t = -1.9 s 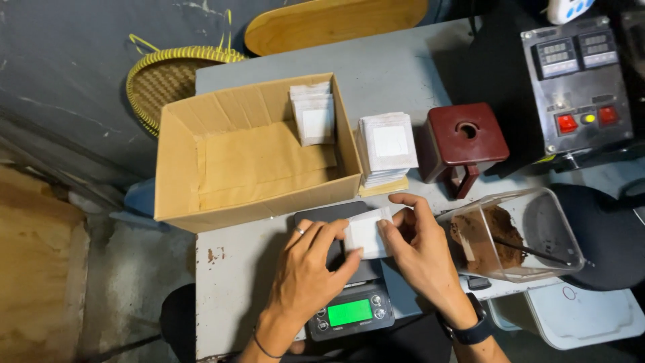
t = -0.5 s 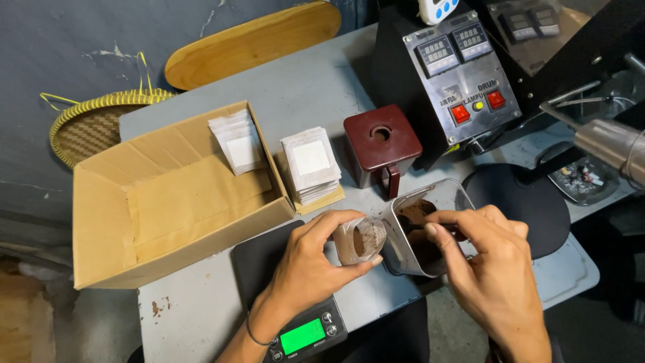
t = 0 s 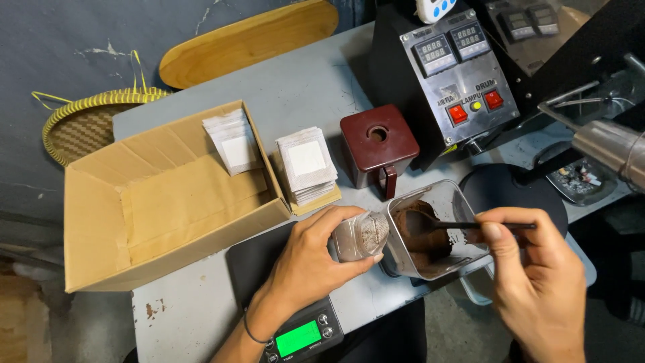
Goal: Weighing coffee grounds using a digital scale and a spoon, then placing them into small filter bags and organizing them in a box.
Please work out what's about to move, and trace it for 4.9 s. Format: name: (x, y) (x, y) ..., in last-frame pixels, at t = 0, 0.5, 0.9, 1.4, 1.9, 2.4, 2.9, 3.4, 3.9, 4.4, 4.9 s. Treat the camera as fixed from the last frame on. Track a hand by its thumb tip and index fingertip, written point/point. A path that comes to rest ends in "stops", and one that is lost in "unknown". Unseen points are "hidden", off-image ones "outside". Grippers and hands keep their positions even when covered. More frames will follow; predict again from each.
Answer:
white filter bag with coffee grounds: (361, 237) (361, 238) (354, 244) (347, 242) (334, 247) (305, 259) (280, 259) stops
long black spoon: (462, 225) (490, 234) (416, 244) (443, 243) (425, 223) (451, 240) stops
left hand: (377, 256)/(365, 216) (374, 258)/(365, 218) (364, 260)/(361, 218) (357, 260)/(352, 220) (348, 265)/(335, 231) (314, 282)/(297, 239) (276, 290)/(264, 237) (259, 290)/(253, 281) (210, 284)/(215, 282) (205, 281)/(204, 275) (208, 282)/(206, 274)
right hand: (492, 222)/(484, 217) (528, 229)/(524, 231) (433, 247)/(427, 244) (481, 244)/(475, 246) (426, 235)/(422, 229) (344, 270)/(347, 240) (279, 256)/(276, 230) (284, 256)/(289, 229) (300, 240)/(308, 247) (327, 222)/(323, 223) (328, 221)/(326, 225)

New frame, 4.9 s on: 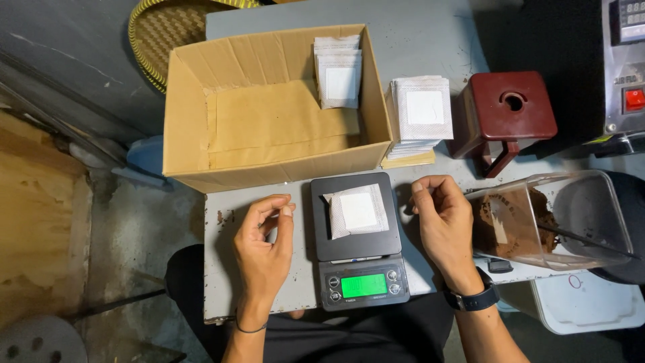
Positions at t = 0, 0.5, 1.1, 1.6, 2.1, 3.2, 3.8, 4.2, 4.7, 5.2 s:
white filter bag with coffee grounds: (357, 211) (360, 209) (390, 214) (419, 212) (439, 211) (471, 219) (469, 219) (470, 223) (466, 221) (462, 218)
long black spoon: (587, 241) (587, 241) (587, 241) (587, 241) (571, 239) (573, 215) outside (571, 245) (585, 234) outside
left hand: (286, 210)/(287, 202) (336, 216)/(333, 209) (392, 244)/(382, 191) (433, 238)/(438, 182) (466, 234)/(458, 190) (505, 247)/(504, 195) (488, 236)/(505, 191) (490, 235)/(503, 193) (490, 237)/(504, 193) (482, 237)/(496, 192)
right hand: (418, 185)/(414, 188) (405, 192)/(404, 189) (412, 198)/(421, 174) (446, 196)/(471, 159) (570, 253)/(588, 234) (548, 211)/(558, 207) outside (575, 250)/(582, 241) outside/(640, 242) outside

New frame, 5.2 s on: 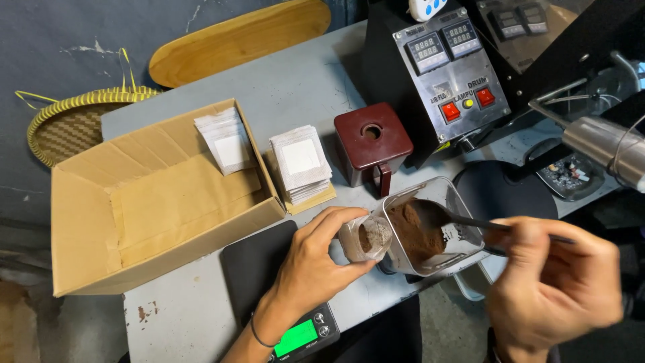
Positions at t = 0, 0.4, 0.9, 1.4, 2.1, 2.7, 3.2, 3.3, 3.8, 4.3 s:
white filter bag with coffee grounds: (365, 239) (362, 241) (364, 242) (358, 242) (358, 244) (358, 240) (357, 242) (359, 241) (358, 238) (352, 243)
long black spoon: (484, 225) (454, 235) (394, 258) (428, 234) (414, 240) (415, 237) (429, 233) (446, 231) (430, 222) (432, 215)
left hand: (372, 256)/(366, 215) (371, 254)/(363, 217) (364, 257)/(361, 217) (366, 255)/(358, 216) (364, 256)/(358, 216) (361, 256)/(356, 214) (361, 256)/(356, 215) (365, 255)/(358, 215) (364, 254)/(356, 213) (358, 261)/(350, 220)
right hand: (535, 215)/(535, 227) (475, 255)/(471, 244) (390, 266)/(407, 261) (471, 217)/(471, 233) (444, 232)/(446, 238) (444, 231)/(446, 236) (475, 220)/(472, 231) (501, 218)/(502, 233) (431, 219)/(433, 221) (420, 219)/(442, 193)

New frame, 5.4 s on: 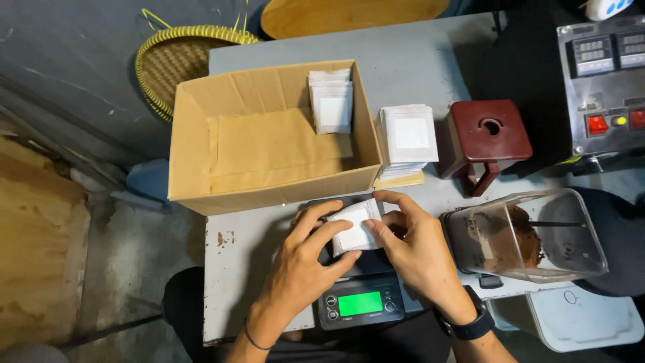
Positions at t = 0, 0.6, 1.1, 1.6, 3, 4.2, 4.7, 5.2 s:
white filter bag with coffee grounds: (355, 227) (355, 230) (358, 232) (358, 232) (358, 232) (401, 230) (439, 226) (464, 230)
long black spoon: (549, 224) (549, 224) (549, 224) (549, 224) (549, 224) (549, 224) (549, 224) (565, 228)
left hand: (354, 249)/(351, 226) (340, 247)/(333, 231) (295, 226)/(299, 226) (285, 224)/(288, 225) (302, 228)/(299, 224) (408, 259)/(399, 197) (448, 248)/(443, 203) (463, 243)/(476, 203)
right hand: (369, 223)/(372, 199) (372, 225)/(381, 203) (386, 213)/(390, 223) (411, 207)/(404, 208) (405, 209)/(403, 204) (412, 229)/(432, 198) (568, 219)/(625, 204) (574, 233)/(569, 231)

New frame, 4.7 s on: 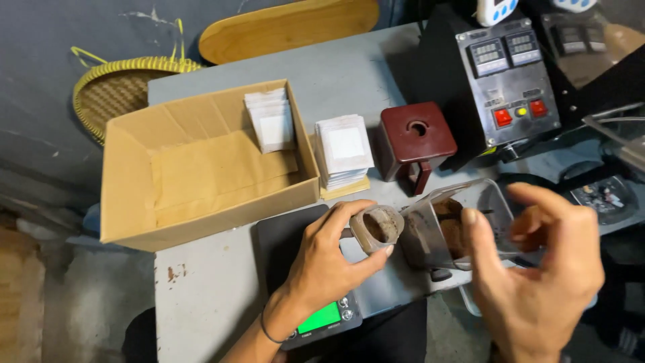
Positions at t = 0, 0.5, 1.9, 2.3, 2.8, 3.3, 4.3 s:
white filter bag with coffee grounds: (377, 228) (399, 228) (397, 225) (399, 225) (396, 229) (400, 230) (397, 226)
long black spoon: (462, 214) (476, 214) (504, 236) (477, 224) (467, 249) (456, 238) (472, 214)
left hand: (385, 248)/(374, 206) (398, 241)/(400, 202) (391, 240)/(399, 198) stops
right hand: (478, 206)/(518, 187) (486, 218)/(482, 217) (565, 241)/(545, 242) (485, 235)/(482, 231) (509, 281)/(489, 273) (481, 247)/(473, 240) (476, 220)/(471, 228)

